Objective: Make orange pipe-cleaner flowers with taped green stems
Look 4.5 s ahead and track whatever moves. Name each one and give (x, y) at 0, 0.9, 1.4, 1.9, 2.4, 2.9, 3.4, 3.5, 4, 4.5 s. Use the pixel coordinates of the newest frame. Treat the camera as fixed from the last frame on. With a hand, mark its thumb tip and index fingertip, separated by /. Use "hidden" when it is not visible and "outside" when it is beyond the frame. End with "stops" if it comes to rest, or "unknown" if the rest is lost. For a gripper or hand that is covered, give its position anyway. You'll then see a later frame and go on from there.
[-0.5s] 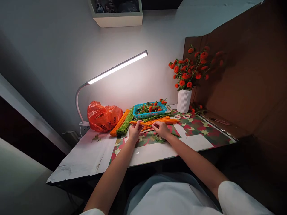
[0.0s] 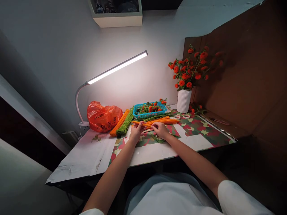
thin green taped stem: (150, 128) (150, 127) (149, 127) (148, 127) (147, 125) (145, 125) (140, 123) (140, 124) (152, 129) (151, 121)
left hand: (143, 121)/(144, 122) (141, 120)/(142, 122) (144, 121)/(145, 123) (142, 120)/(143, 122) (137, 120)/(136, 119) (139, 121)/(135, 120) (137, 121)/(136, 120) (138, 122)/(136, 120) (151, 134)/(154, 132) (147, 124)/(147, 122)
right hand: (152, 126)/(152, 128) (152, 127)/(152, 129) (151, 127)/(151, 129) (152, 128)/(151, 129) (154, 126)/(155, 126) (156, 121)/(157, 121) (155, 121)/(157, 124) (155, 121)/(158, 126) (156, 120)/(154, 116) (157, 124)/(152, 121)

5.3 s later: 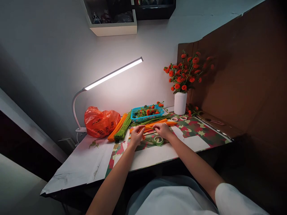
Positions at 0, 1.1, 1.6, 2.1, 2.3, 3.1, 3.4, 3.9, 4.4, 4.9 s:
thin green taped stem: (149, 129) (146, 121) hidden hidden hidden hidden hidden hidden hidden hidden
left hand: (145, 128)/(145, 126) (139, 126)/(139, 122) (142, 129)/(146, 126) (145, 129)/(148, 127) (145, 129)/(147, 127) (144, 127)/(143, 125) (145, 128)/(145, 127) (147, 129)/(145, 125) (145, 129)/(146, 127) (146, 129)/(146, 127)
right hand: (156, 128)/(151, 129) (153, 123)/(151, 120) (156, 123)/(153, 124) (156, 125)/(152, 127) (155, 126)/(152, 126) stops

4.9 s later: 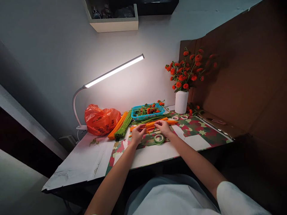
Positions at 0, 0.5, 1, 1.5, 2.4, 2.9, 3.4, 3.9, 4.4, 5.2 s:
orange pipe cleaner: (150, 126) (150, 127) (150, 127) (150, 128) (151, 127) (148, 137) (149, 128) (150, 127) stops
right hand: (154, 124)/(154, 124) (153, 126)/(153, 126) (153, 125)/(154, 125) (152, 127)/(153, 126) (156, 125)/(154, 126) (152, 130)/(150, 131) (154, 125)/(151, 126) (156, 127)/(152, 128) (155, 127)/(153, 127) (158, 126)/(155, 127)

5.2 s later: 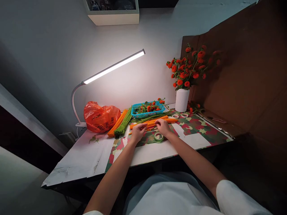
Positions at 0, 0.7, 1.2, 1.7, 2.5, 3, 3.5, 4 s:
orange pipe cleaner: (151, 124) (150, 124) (150, 125) (150, 127) (150, 124) (151, 127) (149, 131) (149, 134)
right hand: (157, 124)/(154, 125) (153, 124)/(154, 123) (151, 125)/(153, 124) (152, 125)/(152, 124) (153, 123)/(153, 123) (154, 125)/(153, 125) (151, 126)/(150, 126) (153, 127)/(150, 127)

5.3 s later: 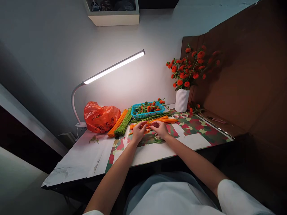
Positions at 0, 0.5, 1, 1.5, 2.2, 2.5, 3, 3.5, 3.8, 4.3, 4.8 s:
orange pipe cleaner: (148, 128) (150, 127) (150, 134) (150, 135) (152, 121) (150, 121) (149, 133) (150, 133) (149, 135) (150, 134) (151, 134)
left hand: (147, 124)/(148, 122) (149, 126)/(150, 125) (150, 126)/(150, 126) (151, 128)/(151, 128) (151, 127)/(149, 128) (148, 124)/(147, 125) (151, 126)/(152, 126) (150, 126)/(151, 126) (151, 126)/(151, 128) stops
right hand: (150, 126)/(151, 125) (154, 125)/(151, 125) (153, 126)/(150, 127) (152, 127)/(150, 129) (157, 120)/(157, 121) (155, 121)/(156, 121) (152, 126)/(151, 126) (153, 125)/(151, 125) (151, 127)/(149, 129) (153, 125)/(152, 127) (154, 124)/(154, 126)

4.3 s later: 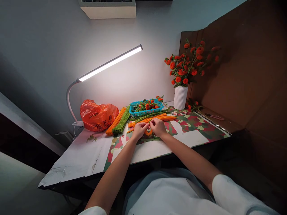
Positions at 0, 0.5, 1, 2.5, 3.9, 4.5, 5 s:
orange pipe cleaner: (149, 132) (150, 131) (148, 132) (148, 128) (149, 124) stops
left hand: (150, 124)/(151, 127) (150, 124)/(151, 127) (149, 123)/(149, 124) (148, 124)/(149, 123) (148, 126)/(148, 125) (146, 124)/(146, 121) (146, 125)/(147, 124)

